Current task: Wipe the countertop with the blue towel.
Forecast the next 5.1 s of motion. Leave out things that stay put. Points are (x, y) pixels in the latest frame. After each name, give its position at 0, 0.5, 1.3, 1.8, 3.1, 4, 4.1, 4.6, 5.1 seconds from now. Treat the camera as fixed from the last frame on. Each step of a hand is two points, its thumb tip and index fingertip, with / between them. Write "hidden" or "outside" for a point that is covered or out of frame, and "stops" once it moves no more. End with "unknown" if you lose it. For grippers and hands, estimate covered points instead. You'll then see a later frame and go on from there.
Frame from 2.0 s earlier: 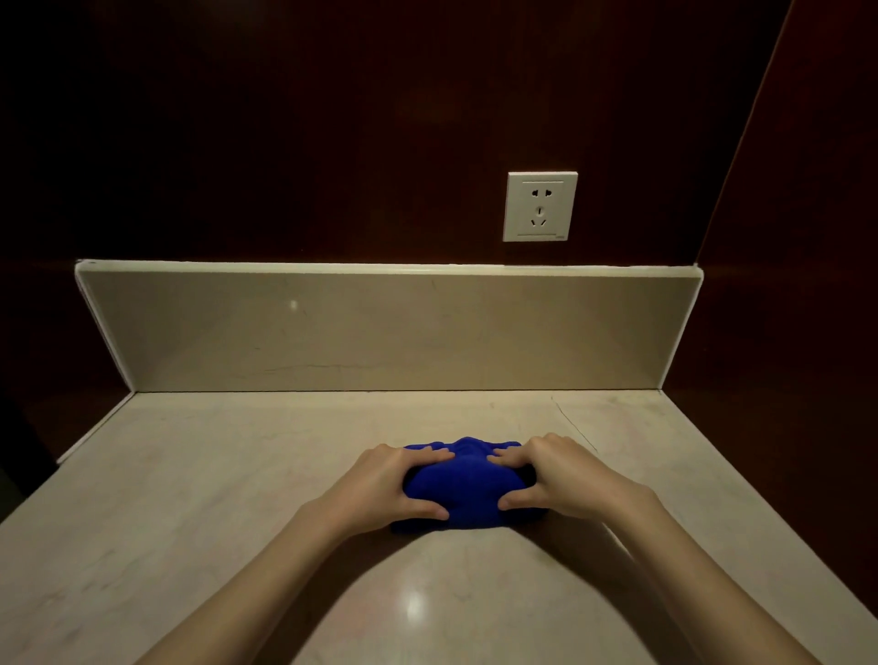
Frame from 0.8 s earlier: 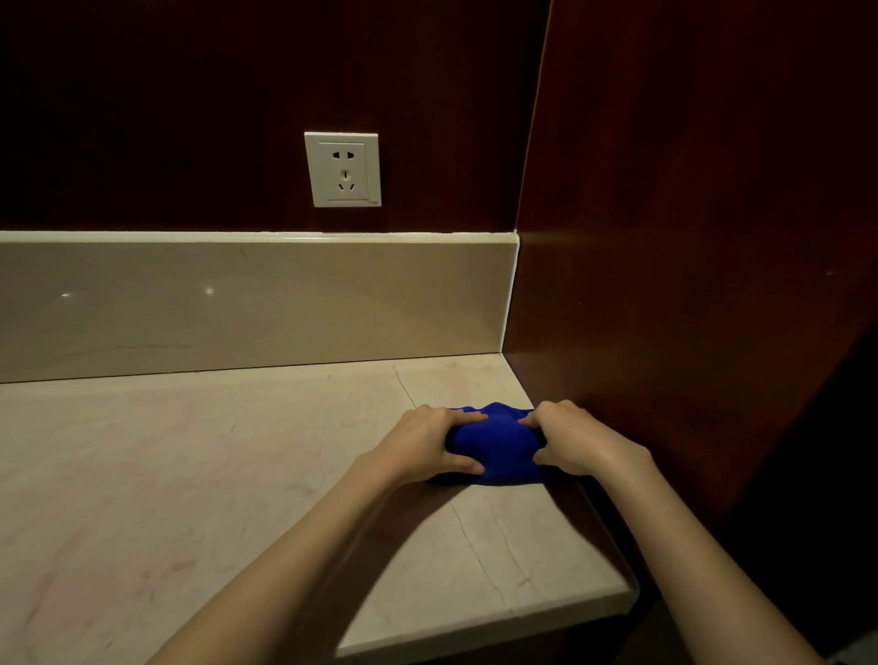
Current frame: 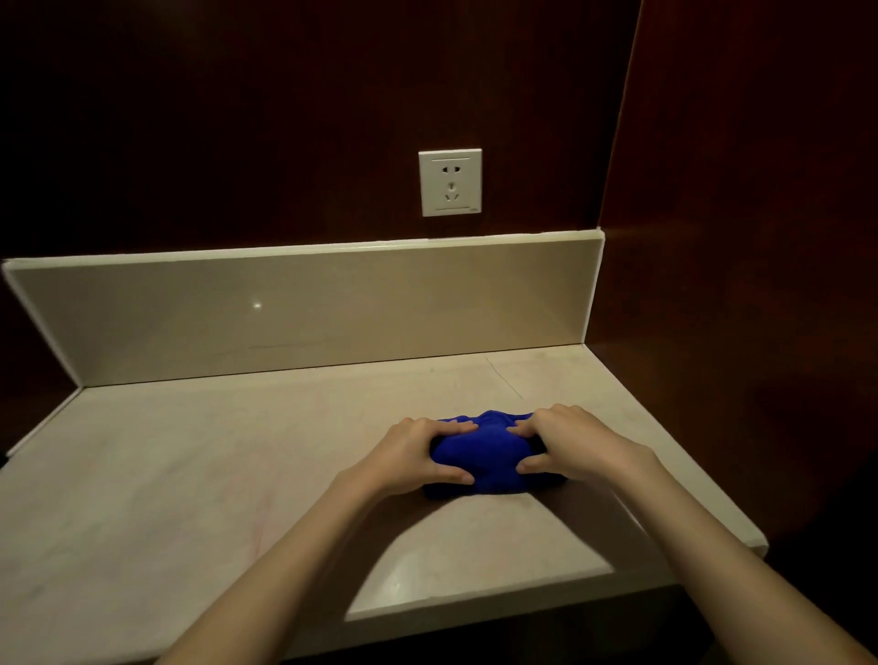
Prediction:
left hand: (470, 477)/(473, 422) (349, 522)/(357, 456) (500, 512)/(499, 449) (640, 503)/(636, 445) (384, 615)/(401, 522) (669, 558)/(664, 480) (673, 549)/(668, 477) (628, 491)/(635, 439) (588, 432)/(592, 393)
right hand: (509, 466)/(504, 443) (393, 498)/(409, 479) (557, 492)/(527, 454) (691, 493)/(661, 469) (447, 572)/(430, 524) (724, 547)/(685, 470) (722, 539)/(688, 466) (687, 490)/(669, 439) (637, 431)/(627, 403)

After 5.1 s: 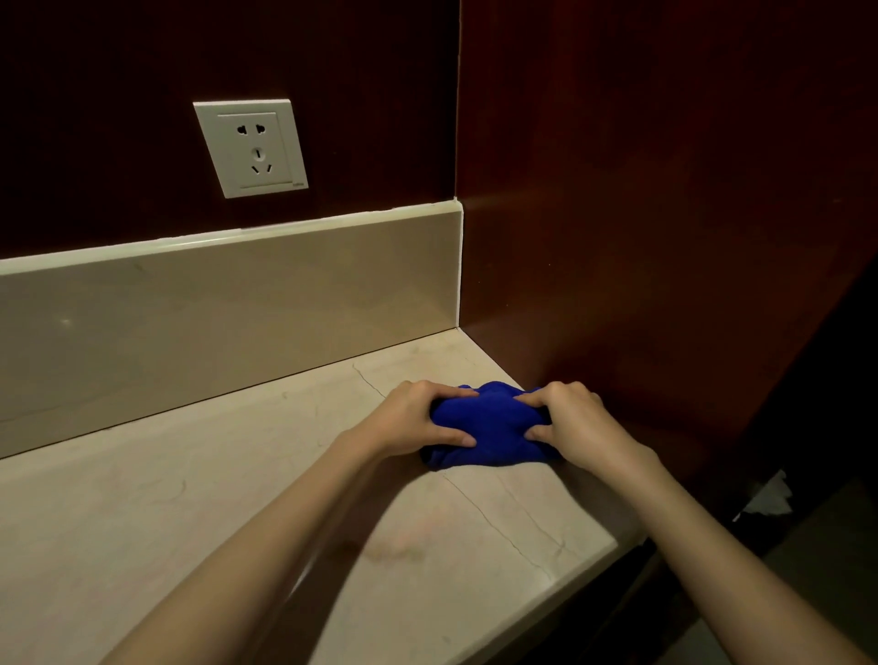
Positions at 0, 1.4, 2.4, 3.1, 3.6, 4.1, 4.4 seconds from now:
left hand: (477, 440)/(476, 390) (421, 364)/(412, 331) (281, 407)/(287, 367) (61, 473)/(89, 421) outside outside outside
right hand: (526, 428)/(512, 396) (453, 338)/(435, 335) (340, 380)/(316, 356) (148, 437)/(143, 425) outside outside outside

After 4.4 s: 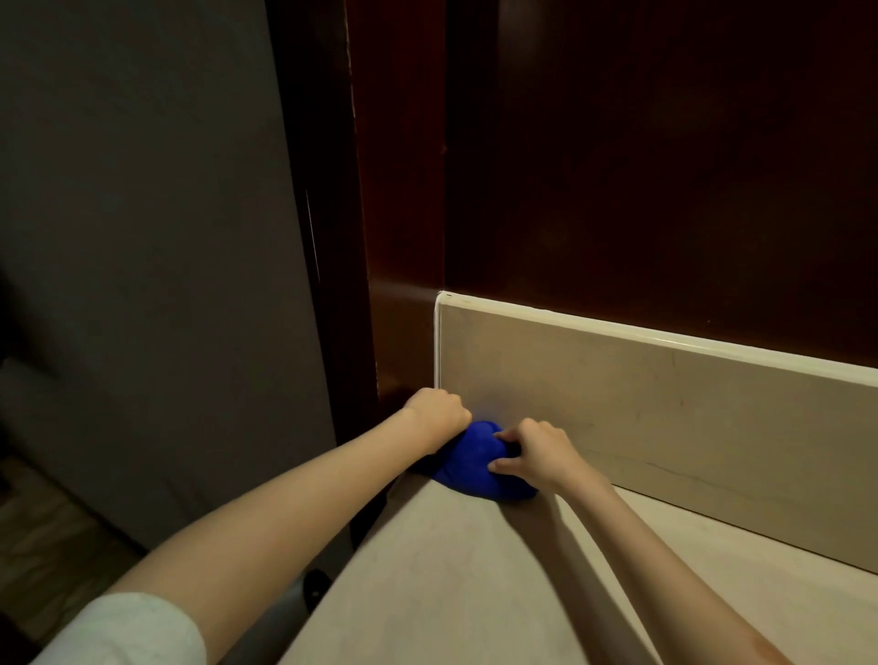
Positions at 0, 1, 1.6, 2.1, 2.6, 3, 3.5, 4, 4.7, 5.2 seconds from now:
left hand: (440, 434)/(452, 416) (353, 587)/(387, 542) outside outside outside outside outside outside outside outside
right hand: (485, 456)/(492, 431) (424, 584)/(424, 542) outside outside outside outside outside unknown

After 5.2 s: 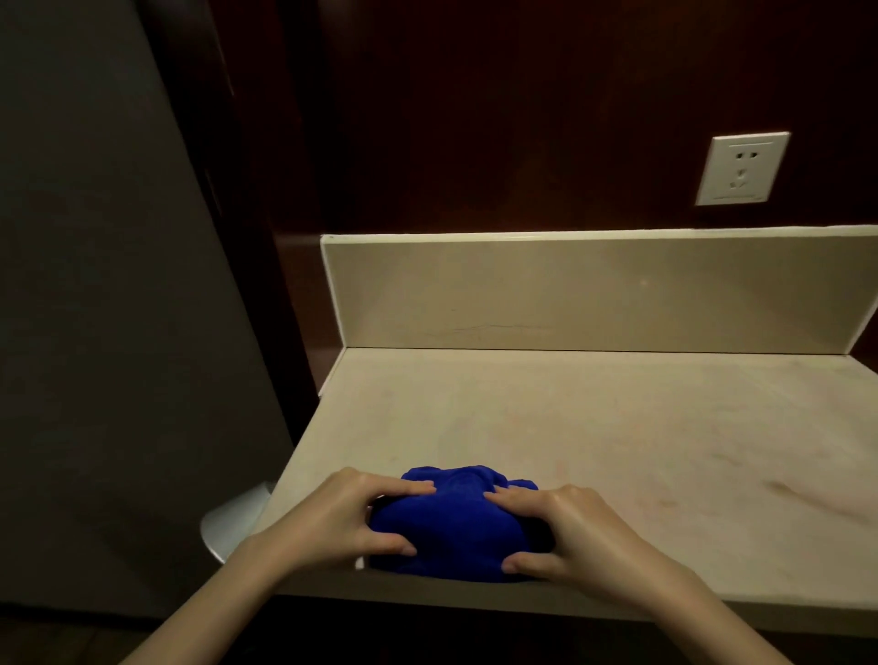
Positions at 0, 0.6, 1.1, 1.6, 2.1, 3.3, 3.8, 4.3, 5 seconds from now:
left hand: (418, 547)/(443, 485) (329, 508)/(352, 456) (357, 418)/(372, 389) (384, 368)/(393, 350) (390, 372)/(394, 346) (451, 530)/(470, 461) (486, 422)/(485, 385) (496, 371)/(489, 349) (509, 413)/(505, 379)
right hand: (493, 554)/(468, 480) (395, 510)/(385, 454) (409, 421)/(405, 388) (427, 373)/(429, 346) (433, 369)/(431, 341) unknown

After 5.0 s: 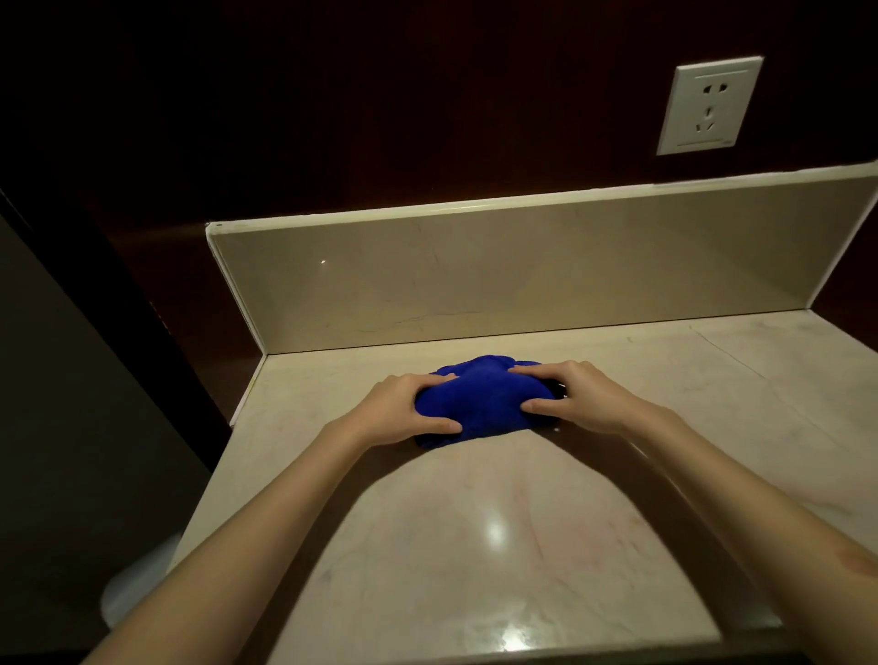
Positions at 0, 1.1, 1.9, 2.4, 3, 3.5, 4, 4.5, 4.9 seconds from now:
left hand: (461, 425)/(455, 381) (594, 625)/(581, 526) (551, 393)/(542, 359) (551, 358)/(540, 328) (600, 409)/(585, 366) (762, 530)/(730, 457) (850, 571)/(801, 488) (744, 395)/(717, 360) (725, 336)/(699, 312)
right hand: (522, 402)/(508, 366) (713, 633)/(661, 537) (615, 387)/(598, 354) (604, 349)/(588, 321) (664, 397)/(640, 362) (848, 518)/(799, 458) outside (805, 388)/(776, 353) (763, 333)/(742, 306)

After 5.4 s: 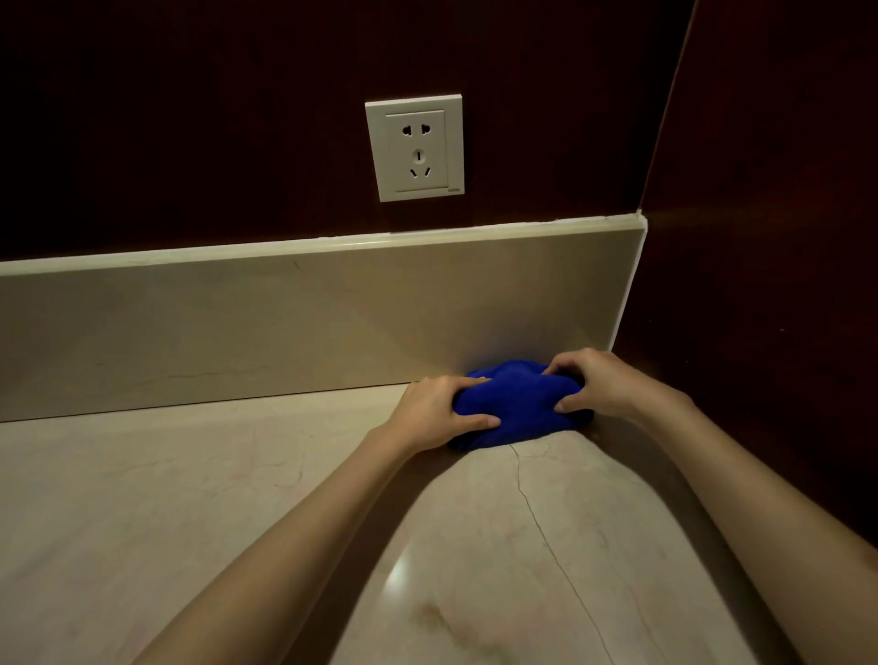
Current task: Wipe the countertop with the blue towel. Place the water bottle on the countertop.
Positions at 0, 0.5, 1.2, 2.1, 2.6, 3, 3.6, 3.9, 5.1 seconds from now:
left hand: (500, 414)/(491, 376) (577, 490)/(557, 430) outside/(635, 642) outside outside outside unknown
right hand: (553, 407)/(539, 383) (639, 475)/(615, 439) outside/(726, 639) outside outside outside unknown

